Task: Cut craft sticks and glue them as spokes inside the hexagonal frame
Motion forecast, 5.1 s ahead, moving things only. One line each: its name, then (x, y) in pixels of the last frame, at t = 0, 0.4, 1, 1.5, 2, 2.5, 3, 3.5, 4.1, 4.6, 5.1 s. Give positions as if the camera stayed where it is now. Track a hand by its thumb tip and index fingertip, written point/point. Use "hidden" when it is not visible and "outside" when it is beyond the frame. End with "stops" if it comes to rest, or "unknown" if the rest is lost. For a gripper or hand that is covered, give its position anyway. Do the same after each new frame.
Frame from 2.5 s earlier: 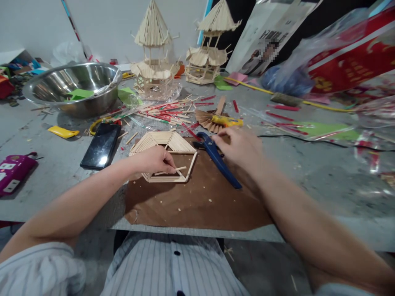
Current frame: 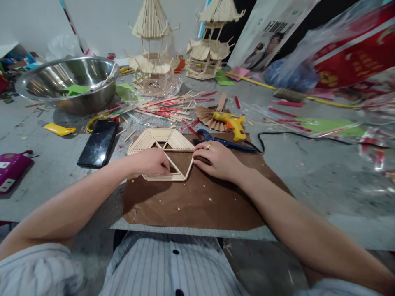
left hand: (169, 175)/(166, 179) (169, 175)/(167, 177) (168, 175)/(167, 176) (169, 175)/(167, 176) (168, 175)/(167, 176) (167, 174)/(166, 175) (163, 173)/(164, 177) (163, 174)/(163, 176) (164, 151)/(160, 153) stops
right hand: (195, 161)/(192, 160) (195, 161)/(193, 160) (194, 161)/(192, 160) (195, 161)/(192, 160) (195, 161)/(192, 159) (195, 161)/(192, 159) (195, 162)/(192, 160) (194, 162)/(191, 160) (163, 173)/(161, 175) stops

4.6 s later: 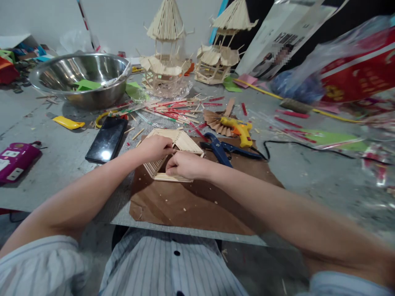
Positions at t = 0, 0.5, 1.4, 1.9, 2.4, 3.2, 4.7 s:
left hand: (172, 151)/(168, 152) (171, 150)/(168, 153) (170, 149)/(169, 152) (172, 150)/(168, 153) (173, 150)/(169, 152) (167, 136)/(166, 136) (132, 128)/(132, 127)
right hand: (169, 173)/(168, 175) (170, 172)/(168, 175) (169, 174)/(167, 174) (171, 174)/(169, 175) (173, 174)/(171, 175) (201, 159)/(198, 160) (203, 156)/(199, 156)

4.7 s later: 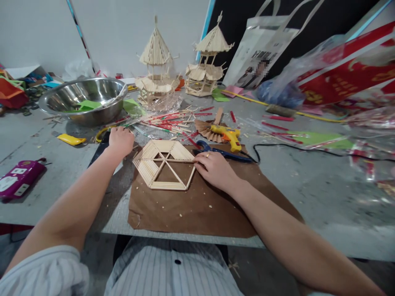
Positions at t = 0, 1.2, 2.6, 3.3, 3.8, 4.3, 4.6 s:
red and clear chopstick wrapper: hidden hidden hidden (178, 124) (178, 144) (182, 147) (183, 148)
long wooden chopstick: hidden hidden hidden (186, 122) (190, 141) (195, 144) (197, 144)
left hand: (130, 141)/(130, 140) (171, 178)/(177, 180) (149, 141)/(153, 140) (153, 137)/(151, 123) (166, 149)/(162, 148) (170, 152)/(159, 156) (172, 153)/(160, 159)
right hand: (196, 164)/(193, 164) (195, 165)/(193, 164) (188, 129)/(187, 129) (202, 119)/(202, 118) (212, 134)/(212, 135) (205, 140)/(203, 143) (203, 143)/(201, 145)

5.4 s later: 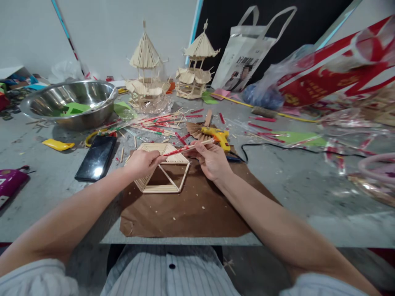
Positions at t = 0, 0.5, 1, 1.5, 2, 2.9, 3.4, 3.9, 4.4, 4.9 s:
red and clear chopstick wrapper: (175, 152) (175, 156) (166, 146) (165, 143) (164, 145) (137, 127) hidden hidden hidden hidden
long wooden chopstick: (190, 147) (192, 152) (180, 141) (177, 139) (188, 138) (188, 140) (185, 146) stops
long wooden chopstick: hidden hidden hidden hidden hidden (187, 138) (181, 141) (180, 139) (177, 139) (165, 134)
left hand: (165, 158)/(155, 165) (168, 161)/(158, 167) (159, 151)/(150, 159) (157, 149)/(153, 155) (155, 148)/(149, 155) (125, 116)/(136, 118) (161, 152)/(162, 146) (159, 150)/(161, 143) (156, 152)/(159, 144) (154, 148)/(155, 146)
right hand: (197, 143)/(194, 143) (183, 154)/(182, 154) (201, 138)/(198, 137) (203, 136)/(203, 138) (216, 128)/(216, 131) (214, 131)/(213, 132) (207, 133)/(207, 135) (207, 134)/(207, 134) (204, 135)/(204, 135) (199, 141)/(199, 137)

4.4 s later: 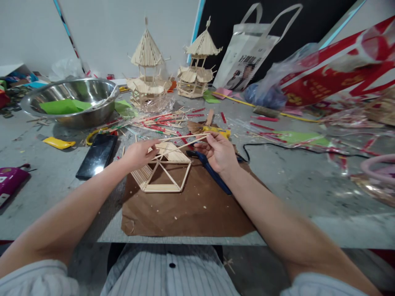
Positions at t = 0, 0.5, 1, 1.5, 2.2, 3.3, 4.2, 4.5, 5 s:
long wooden chopstick: (186, 145) (186, 144) (181, 148) (178, 152) (182, 147) (204, 130) (222, 137) (220, 147) (203, 162)
long wooden chopstick: (179, 138) (167, 133) (168, 136) stops
left hand: (157, 151)/(160, 143) (155, 147)/(156, 145) (166, 161)/(165, 156) (162, 159)/(158, 162) (163, 156)/(160, 158) (179, 158)/(181, 151) (156, 140)/(152, 158) (159, 146)/(160, 148) (171, 170)/(167, 177)
right hand: (207, 134)/(206, 134) (201, 140)/(201, 136) (199, 140)/(199, 139) (195, 144)/(194, 146) (199, 143)/(196, 145) (207, 125)/(202, 129) (220, 135)/(217, 136) (205, 152)/(204, 149) (191, 162)/(182, 165)

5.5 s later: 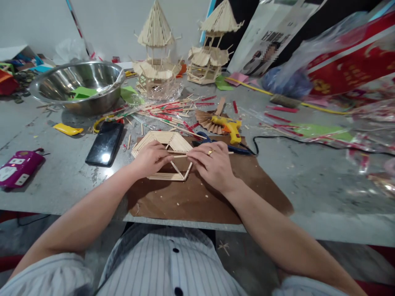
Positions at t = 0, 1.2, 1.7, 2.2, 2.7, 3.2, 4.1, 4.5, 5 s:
long wooden chopstick: (199, 155) (180, 171) (179, 172) stops
left hand: (174, 159)/(168, 163) (167, 170)/(164, 172) (166, 174)/(160, 175) (165, 172)/(164, 174) (165, 172)/(168, 175) (164, 172)/(166, 176) stops
right hand: (191, 160)/(186, 156) (183, 171)/(181, 171) (182, 171)/(179, 173) (182, 170)/(178, 170) (182, 172)/(179, 172) stops

